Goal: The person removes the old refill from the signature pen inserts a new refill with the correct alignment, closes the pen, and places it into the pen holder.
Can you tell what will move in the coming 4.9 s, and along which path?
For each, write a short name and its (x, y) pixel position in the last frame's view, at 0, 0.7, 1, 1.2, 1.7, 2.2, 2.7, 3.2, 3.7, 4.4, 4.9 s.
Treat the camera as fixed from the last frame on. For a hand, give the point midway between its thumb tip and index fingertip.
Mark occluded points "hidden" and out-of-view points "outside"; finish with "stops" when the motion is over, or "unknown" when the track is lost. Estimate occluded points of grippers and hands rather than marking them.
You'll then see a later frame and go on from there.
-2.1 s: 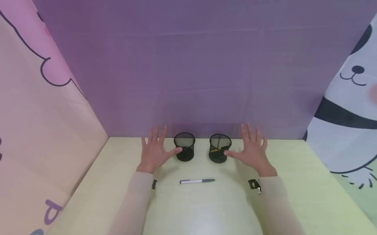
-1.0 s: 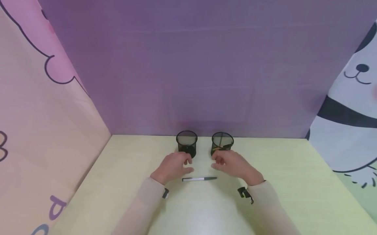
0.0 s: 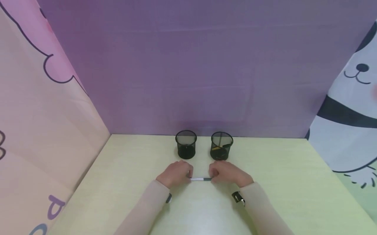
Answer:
white pen barrel: (194, 179) (196, 159) (197, 154) (197, 153) (196, 153) (195, 152) stops
dark pen grip and tip section: (209, 179) (211, 158) (212, 152) (213, 151) (212, 150) stops
left hand: (191, 179) (195, 160) (196, 155) (196, 154) (195, 154) stops
right hand: (213, 179) (215, 159) (219, 153) (220, 152) (219, 150) (217, 150) stops

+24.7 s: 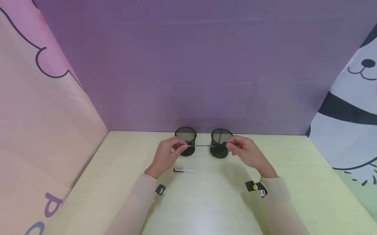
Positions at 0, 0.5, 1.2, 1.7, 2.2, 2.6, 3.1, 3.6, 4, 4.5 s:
thin pen refill: (201, 146) (201, 145) (200, 146) (199, 148) (195, 154) (193, 158) (191, 162) (191, 164) stops
left hand: (188, 146) (187, 146) (187, 149) (186, 148) (184, 153) (182, 156) (181, 159) (180, 163) stops

